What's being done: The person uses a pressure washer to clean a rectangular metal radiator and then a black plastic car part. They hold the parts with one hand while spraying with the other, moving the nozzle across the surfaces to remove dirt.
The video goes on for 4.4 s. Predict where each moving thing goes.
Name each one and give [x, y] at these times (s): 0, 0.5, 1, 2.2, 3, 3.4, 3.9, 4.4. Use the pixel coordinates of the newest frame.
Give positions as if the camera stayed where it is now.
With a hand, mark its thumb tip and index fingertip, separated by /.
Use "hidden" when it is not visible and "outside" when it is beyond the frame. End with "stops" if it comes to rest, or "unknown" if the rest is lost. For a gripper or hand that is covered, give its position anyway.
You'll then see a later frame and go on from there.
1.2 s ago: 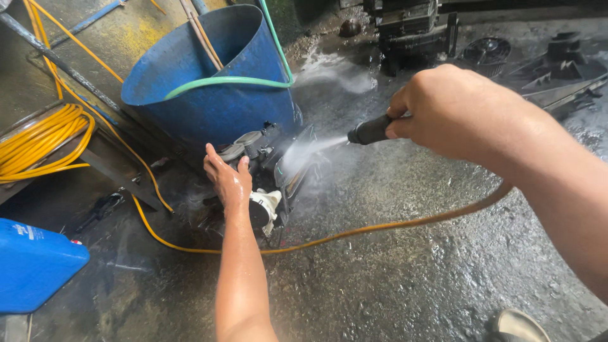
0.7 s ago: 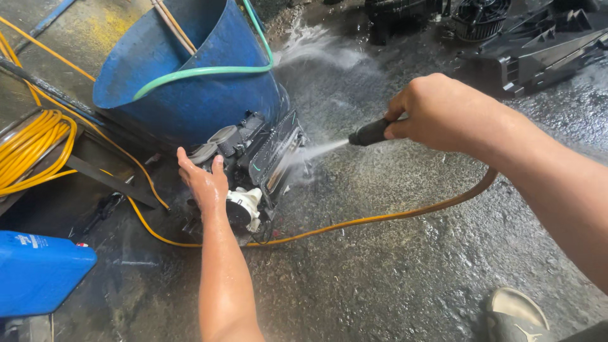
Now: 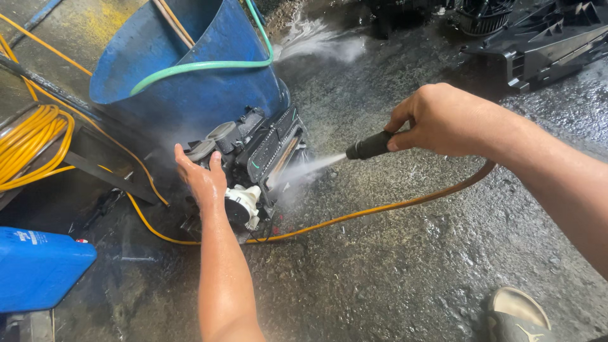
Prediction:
black pressure washer nozzle: [371, 146] [378, 138] [388, 125] [393, 127] [364, 160] [354, 173] [363, 158] [376, 149]
right hand: [392, 148]/[390, 136] [397, 140]/[396, 127] [405, 129]/[409, 118] [408, 131]/[410, 120] [381, 164]/[381, 155] [371, 177]/[369, 164] [379, 163]/[382, 155] [390, 154]/[394, 146]

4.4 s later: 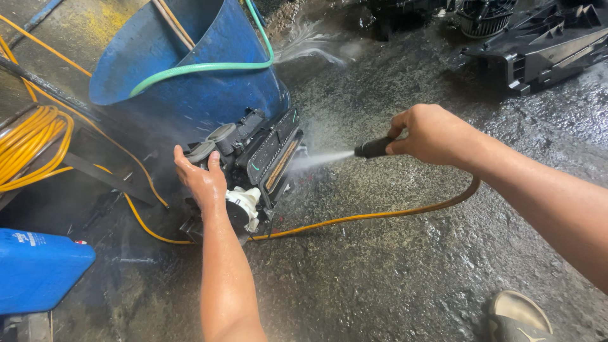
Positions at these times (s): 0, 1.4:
black pressure washer nozzle: [376, 148] [346, 170]
right hand: [391, 154]/[394, 145] [357, 176]/[358, 163]

